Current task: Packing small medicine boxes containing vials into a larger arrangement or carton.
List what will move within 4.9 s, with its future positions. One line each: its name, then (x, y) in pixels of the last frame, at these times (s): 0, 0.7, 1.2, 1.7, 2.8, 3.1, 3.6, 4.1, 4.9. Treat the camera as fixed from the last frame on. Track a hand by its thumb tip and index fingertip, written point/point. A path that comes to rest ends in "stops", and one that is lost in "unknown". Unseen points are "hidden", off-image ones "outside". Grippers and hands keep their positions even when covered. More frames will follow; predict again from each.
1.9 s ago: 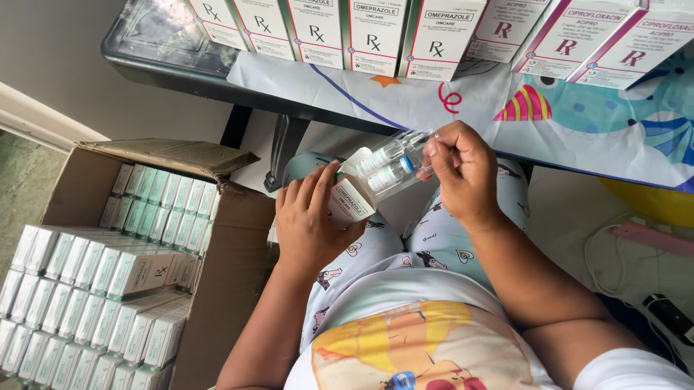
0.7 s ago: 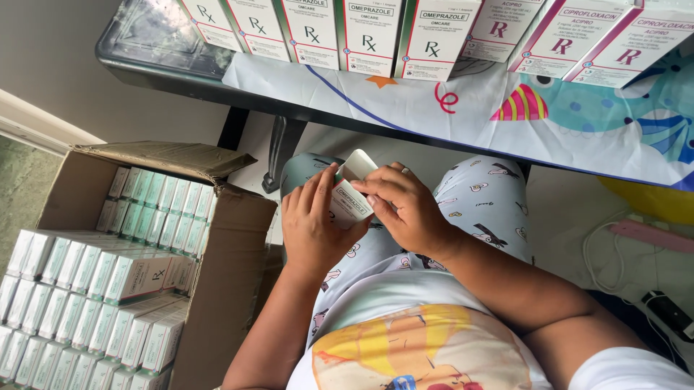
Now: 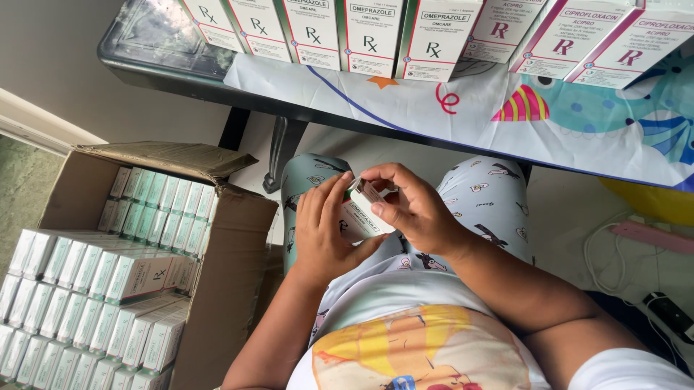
white and green omeprazole box: (358, 214) (363, 215) (360, 216) (356, 206) (355, 206) (356, 205) (356, 204) (356, 206) (341, 203)
left hand: (387, 232)/(349, 175) (389, 238)/(351, 199) (381, 229)/(343, 192) (380, 221)/(350, 181) (376, 219)/(351, 181) (378, 220)/(354, 178) (379, 221)/(355, 179) (380, 222)/(356, 179) (369, 218)/(322, 174)
right hand: (379, 204)/(367, 179) (389, 201)/(370, 186) (383, 207)/(366, 188) (381, 207)/(370, 184) (378, 207)/(370, 184) (380, 204)/(373, 182) (382, 204)/(375, 179) (379, 202)/(369, 182) (346, 225)/(331, 175)

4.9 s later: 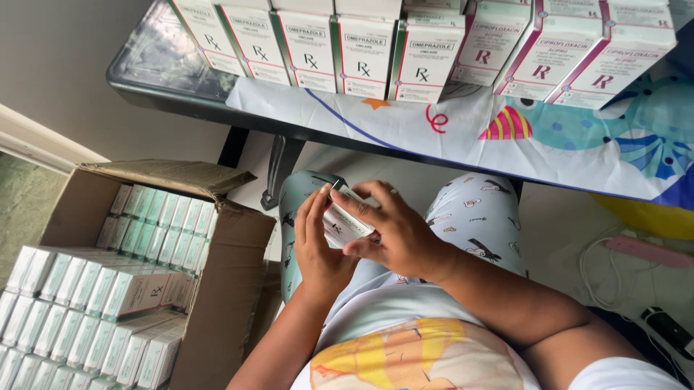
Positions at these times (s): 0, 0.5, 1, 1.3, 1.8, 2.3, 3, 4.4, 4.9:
white and green omeprazole box: (345, 218) (390, 167) outside outside outside outside hidden outside outside
white and green omeprazole box: hidden hidden hidden hidden hidden hidden (172, 291) outside outside
left hand: (372, 232)/(327, 190) (406, 208)/(356, 143) outside outside outside outside (195, 305)/(158, 299) outside outside
right hand: (350, 239)/(335, 192) (408, 164)/(402, 128) outside outside outside outside (173, 268)/(162, 279) outside outside

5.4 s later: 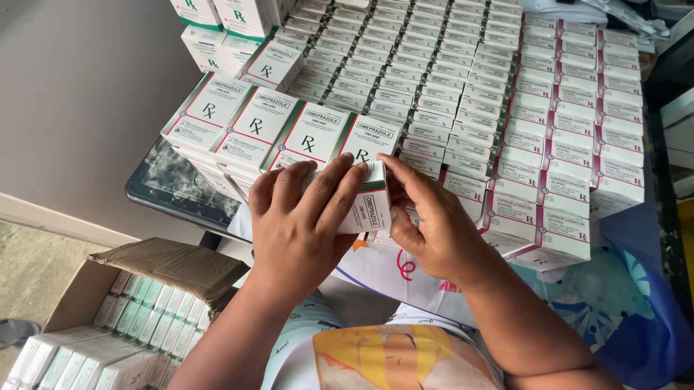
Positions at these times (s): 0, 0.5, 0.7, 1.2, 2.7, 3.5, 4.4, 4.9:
white and green omeprazole box: (356, 200) (364, 211) (356, 206) (330, 203) (342, 210) (343, 229) (345, 235) (349, 234)
clear plastic tray with vial and ampoule: hidden hidden hidden (395, 175) (368, 194) hidden hidden hidden
left hand: (361, 224)/(361, 163) (359, 235)/(360, 173) (359, 227)/(351, 170) (331, 228)/(315, 162) (348, 239)/(320, 166) (375, 259)/(317, 185) (380, 260)/(330, 210) (377, 256)/(331, 205)
right hand: (396, 212)/(382, 157) (427, 194)/(419, 157) (413, 205)/(387, 201) (438, 170)/(428, 171) (390, 203)/(379, 194) (384, 250)/(380, 187) (385, 262)/(363, 223) (389, 246)/(359, 218)

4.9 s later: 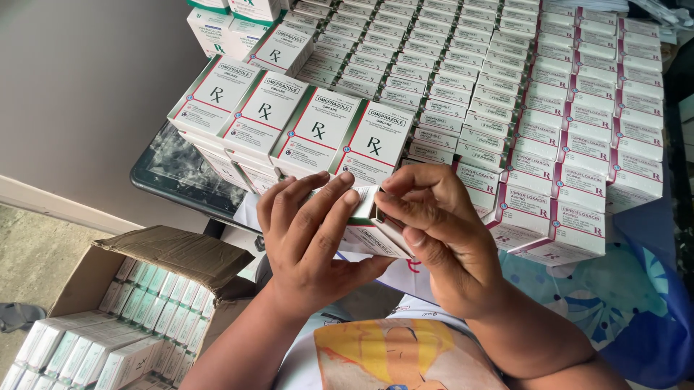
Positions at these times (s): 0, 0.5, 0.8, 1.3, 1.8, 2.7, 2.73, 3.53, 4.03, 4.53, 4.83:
white and green omeprazole box: (364, 224) (352, 212) (346, 122) (282, 15) (289, 45) (277, 66) stops
white and green omeprazole box: hidden hidden hidden hidden hidden hidden hidden (156, 350) (276, 242) (302, 244) (297, 250)
left hand: (394, 247)/(351, 193) (387, 236)/(333, 169) (370, 173)/(285, 74) (260, 33)/(253, 16) (259, 57)/(254, 66) outside outside (163, 357)/(142, 346) (305, 257)/(247, 214) (317, 265)/(297, 219) (311, 276)/(290, 223)
right hand: (410, 237)/(379, 208) (376, 242)/(373, 196) (378, 128)/(378, 73) (307, 3)/outside (303, 44)/(299, 23) outside outside (174, 349)/(156, 329) (300, 252)/(292, 221) (333, 257)/(321, 207) (334, 260)/(310, 211)

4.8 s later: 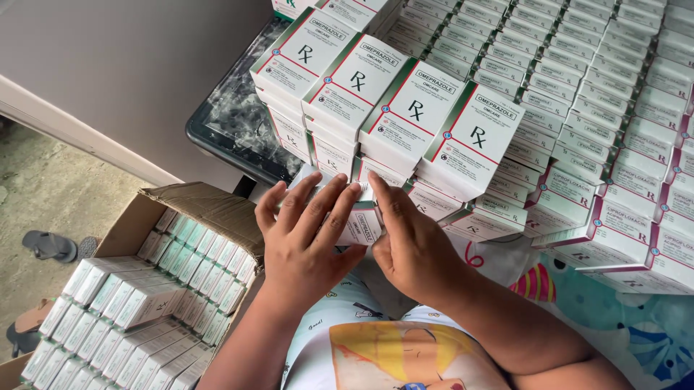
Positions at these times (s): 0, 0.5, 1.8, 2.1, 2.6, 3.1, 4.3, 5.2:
white and green omeprazole box: (355, 217) (345, 217) (325, 234) (326, 233) (323, 236) (339, 238) (340, 236) outside
left hand: (364, 246)/(356, 186) (351, 241)/(337, 188) (340, 259)/(307, 200) (340, 256)/(304, 198) (348, 260)/(296, 199) (361, 263)/(331, 207) (362, 257)/(325, 203) (364, 31)/outside
right hand: (389, 233)/(376, 176) (389, 236)/(364, 226) (349, 243)/(360, 231) (356, 241)/(351, 222) (362, 256)/(359, 239) (366, 258)/(370, 215) (374, 245)/(364, 233) outside

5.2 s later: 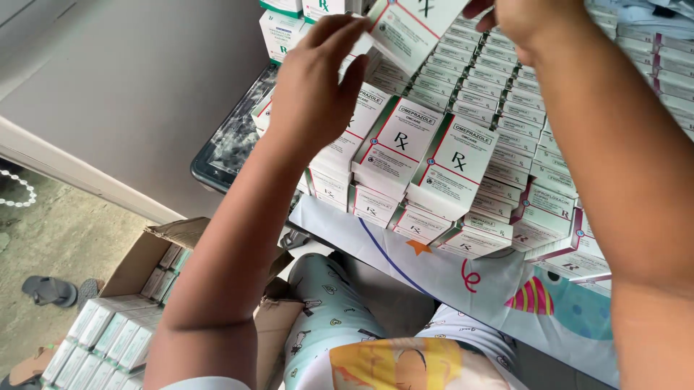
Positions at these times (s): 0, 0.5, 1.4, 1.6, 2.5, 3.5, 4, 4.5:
white and green omeprazole box: (415, 22) (409, 54) hidden hidden hidden hidden hidden hidden
white and green omeprazole box: hidden hidden (154, 334) (155, 321) (335, 282) (461, 310) (473, 303) (469, 318)
left hand: (365, 62)/(368, 21) (387, 84)/(388, 87) (179, 343)/(161, 329) (177, 328)/(168, 326) (357, 292)/(323, 243) (454, 322)/(463, 275) (471, 311)/(478, 270) (459, 325)/(443, 281)
right hand: outside/(467, 4) (410, 67)/(415, 34) (176, 327)/(152, 315) (195, 318)/(169, 313) (354, 283)/(356, 255) (484, 297)/(486, 263) (473, 307)/(474, 292) (499, 292)/(488, 293)

